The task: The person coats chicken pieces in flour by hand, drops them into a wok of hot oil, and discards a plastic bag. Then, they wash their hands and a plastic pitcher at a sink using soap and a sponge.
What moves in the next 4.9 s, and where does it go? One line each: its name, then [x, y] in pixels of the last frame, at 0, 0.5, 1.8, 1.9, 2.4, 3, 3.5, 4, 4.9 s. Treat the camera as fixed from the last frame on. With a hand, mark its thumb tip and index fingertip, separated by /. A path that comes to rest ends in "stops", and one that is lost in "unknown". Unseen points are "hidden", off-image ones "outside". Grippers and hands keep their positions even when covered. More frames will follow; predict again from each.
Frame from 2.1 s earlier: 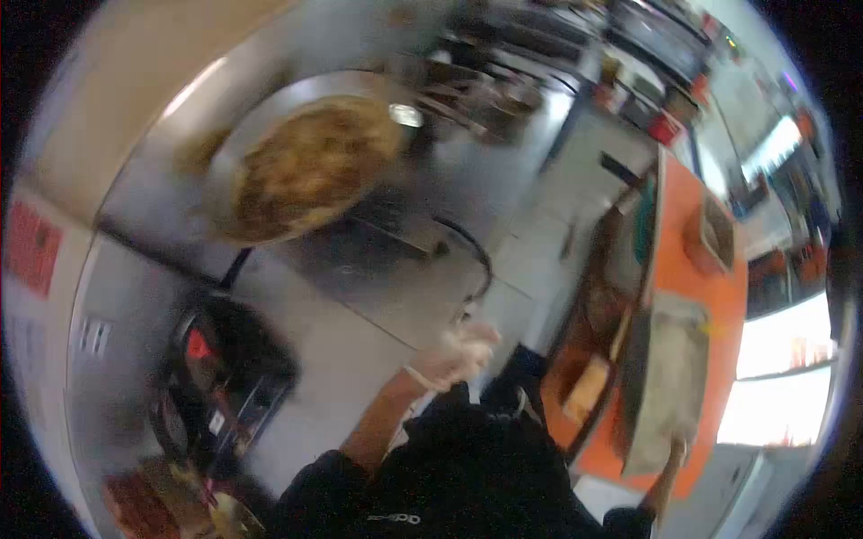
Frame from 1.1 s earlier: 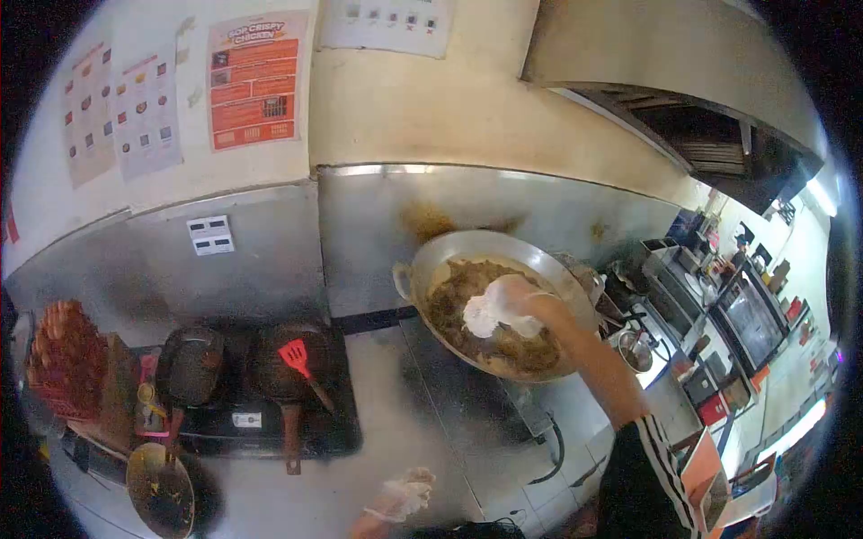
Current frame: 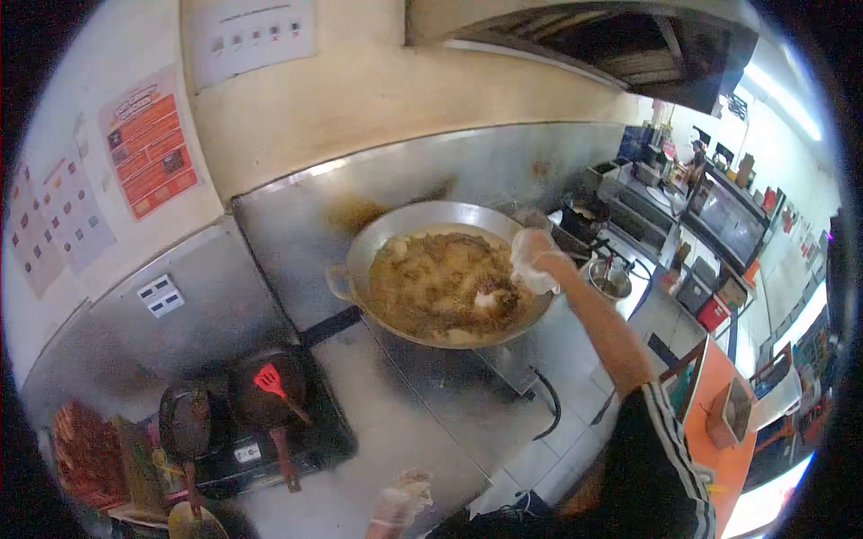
clear plastic bag: hidden hidden [712, 472] [712, 472] [712, 472] [712, 472] [712, 472] [716, 472] [732, 471]
crumpled floury plastic sheet: hidden hidden [693, 496] [693, 496] [693, 496] [693, 496] [692, 495] [680, 531] [680, 531]
left hand: [420, 489]/[424, 480] [544, 462]/[547, 454] outside outside [685, 523]/[682, 526] [708, 480]/[703, 483] [681, 499]/[686, 493] [702, 487]/[701, 484] [732, 464]/[733, 459]
right hand: [516, 254]/[520, 248] [726, 435]/[724, 427] outside outside [689, 529]/[688, 534] outside [671, 511]/[678, 514] [677, 513]/[680, 519] [688, 515]/[693, 519]

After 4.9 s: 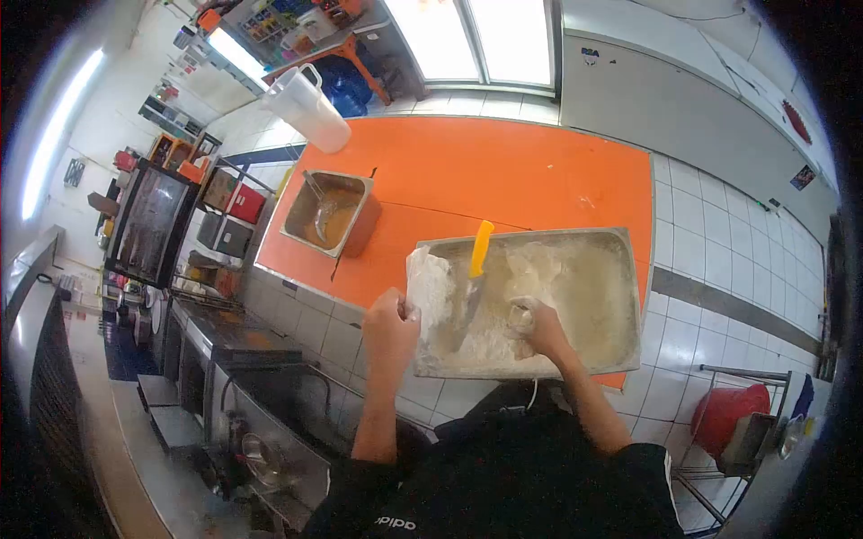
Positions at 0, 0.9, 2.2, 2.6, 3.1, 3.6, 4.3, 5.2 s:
yellow-handled knife: [476, 276] [488, 273] [409, 293] [318, 279] [385, 291] [401, 276] stops
large metal flour tray: [529, 303] [529, 303] [529, 303] [529, 303] [529, 303] [529, 303] [525, 302] [454, 469]
clear plastic bag: [429, 290] [588, 310] [599, 332] [603, 328] [619, 316] [631, 311] [644, 301] [552, 375]
left hand: [415, 305]/[407, 306] [495, 297]/[478, 279] [401, 289]/[398, 271] [304, 285]/[303, 275] [363, 305]/[366, 303] [377, 331]/[390, 331] [427, 314]/[417, 315] outside
right hand: [512, 324]/[515, 298] [596, 343]/[598, 324] [597, 363]/[602, 346] [602, 362]/[607, 343] [625, 349]/[632, 328] [635, 350]/[645, 332] [649, 317]/[654, 304] [562, 386]/[552, 377]

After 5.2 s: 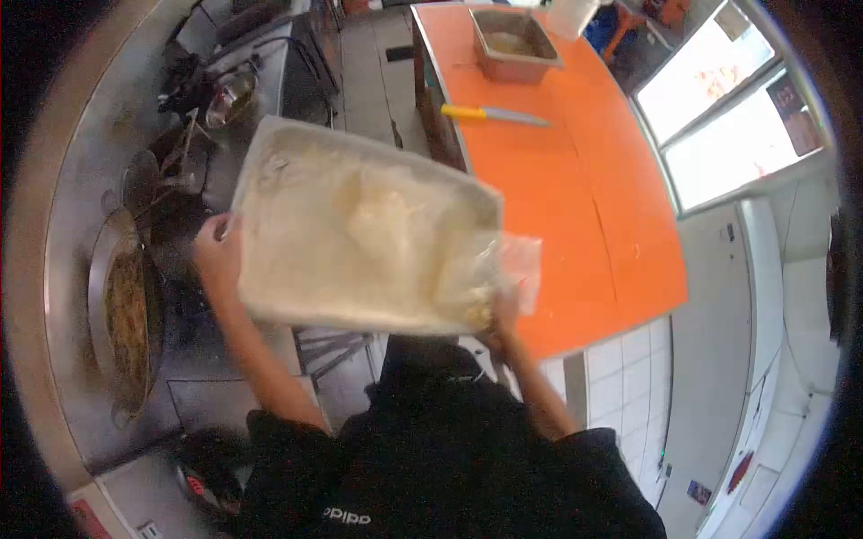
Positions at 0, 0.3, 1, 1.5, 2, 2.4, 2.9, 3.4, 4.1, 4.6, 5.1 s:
large metal flour tray: [367, 229] [338, 259] [429, 259] [502, 252] [520, 229] [511, 226] hidden hidden hidden hidden hidden
clear plastic bag: [496, 274] [449, 292] [509, 323] [526, 332] [534, 293] [522, 288] [439, 305] [425, 418] outside outside outside
left hand: [237, 213]/[227, 215] [236, 239]/[232, 246] [388, 227]/[382, 223] [487, 202]/[481, 192] [408, 273]/[398, 266] [402, 297]/[395, 297] [385, 365]/[375, 360] [498, 509]/[497, 509] [642, 495]/[646, 486] [648, 536]/[650, 534] [651, 526]/[651, 522]
right hand: [490, 291]/[490, 279] [450, 301]/[449, 291] [499, 326]/[508, 325] [508, 329]/[509, 331] [515, 292]/[521, 297] [512, 289]/[520, 291] [422, 333]/[428, 321] [450, 442]/[430, 434] outside outside outside

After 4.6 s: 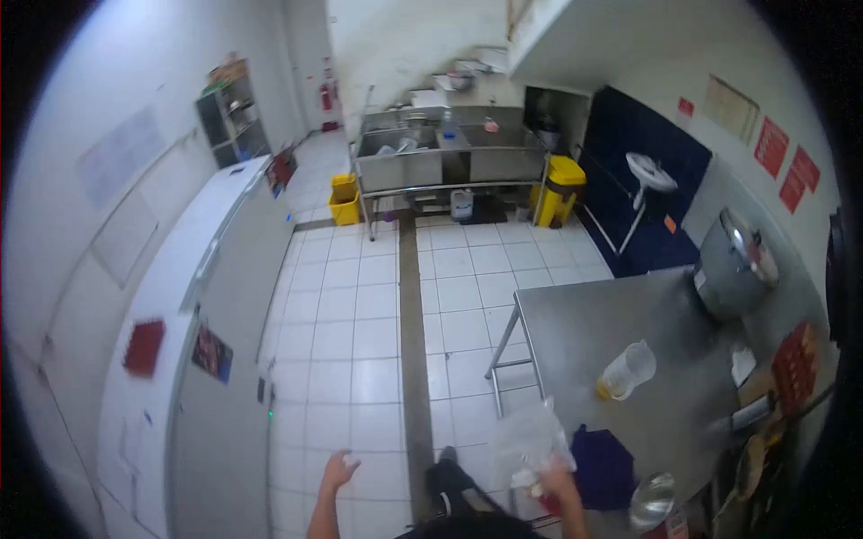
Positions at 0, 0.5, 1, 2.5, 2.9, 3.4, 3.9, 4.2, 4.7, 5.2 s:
clear plastic bag: [531, 442] [489, 256] [550, 238] [607, 197] [610, 198] [581, 169] hidden hidden hidden hidden
yellow trash bin lid: [566, 171] [566, 171] [566, 171] [560, 167] [563, 163] [565, 139] [566, 158] [558, 155] stops
left hand: [360, 461]/[349, 451] [327, 416]/[328, 424] [419, 184]/[414, 186] [558, 170]/[557, 179] [559, 166]/[561, 173] [554, 125]/[558, 133] [566, 165]/[568, 163] [568, 149]/[567, 160] [511, 126]/[516, 138] [438, 126]/[439, 132]
right hand: [535, 467]/[531, 449] [489, 279]/[486, 264] [547, 243]/[554, 244] [608, 195]/[608, 196] [613, 197]/[614, 198] [579, 172]/[579, 169] [595, 200]/[594, 206] [606, 218]/[609, 223] [550, 132]/[550, 133] [467, 124]/[466, 125]

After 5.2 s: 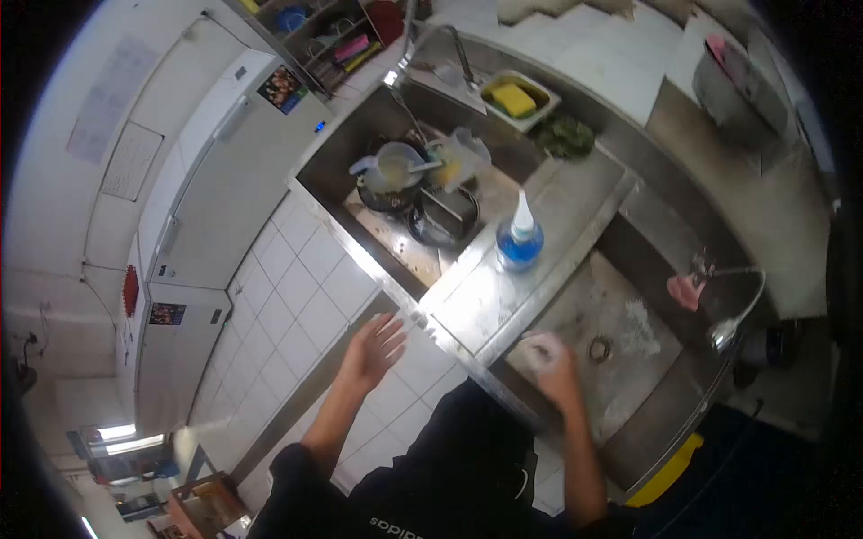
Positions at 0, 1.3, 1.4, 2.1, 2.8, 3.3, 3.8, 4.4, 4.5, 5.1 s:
left hand: [378, 314]/[393, 313] [395, 90]/[417, 97] [410, 95]/[427, 103] [431, 128]/[447, 127] [410, 93]/[424, 103] [407, 73]/[409, 87] [430, 92]/[439, 105] [415, 117]/[421, 114] [418, 117]/[422, 116] [428, 99]/[435, 111]
right hand: [530, 346]/[529, 338] [403, 95]/[406, 97] [391, 100]/[398, 101] [402, 120]/[430, 116] [393, 127]/[420, 105] [444, 109]/[415, 100] [401, 102]/[423, 93] [429, 104]/[418, 99] [426, 106]/[416, 100] [430, 110]/[428, 116]

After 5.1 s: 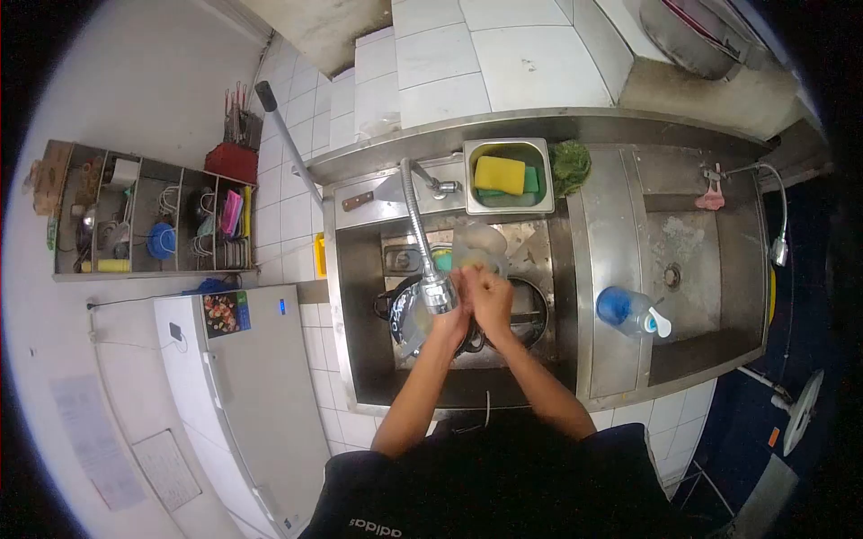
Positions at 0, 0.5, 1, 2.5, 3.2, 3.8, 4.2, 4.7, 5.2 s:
yellow and green sponge: [499, 175] [489, 171] [494, 155] [502, 280] [503, 288] [486, 279] [478, 294] [515, 308] [492, 305]
left hand: [454, 265]/[471, 269] [462, 264]/[467, 265] [472, 250]/[478, 247] [492, 267]/[513, 263] [495, 285]/[491, 291] [476, 253]/[489, 265] [461, 247]/[474, 268] [515, 318]/[508, 312] [496, 317]/[504, 296]
right hand: [465, 273]/[466, 278] [498, 191]/[495, 157] [486, 180]/[499, 161] [499, 265]/[508, 264] [521, 259]/[510, 251] [496, 276]/[526, 244] [486, 300]/[486, 288] [491, 305]/[515, 257] [483, 343]/[479, 288]

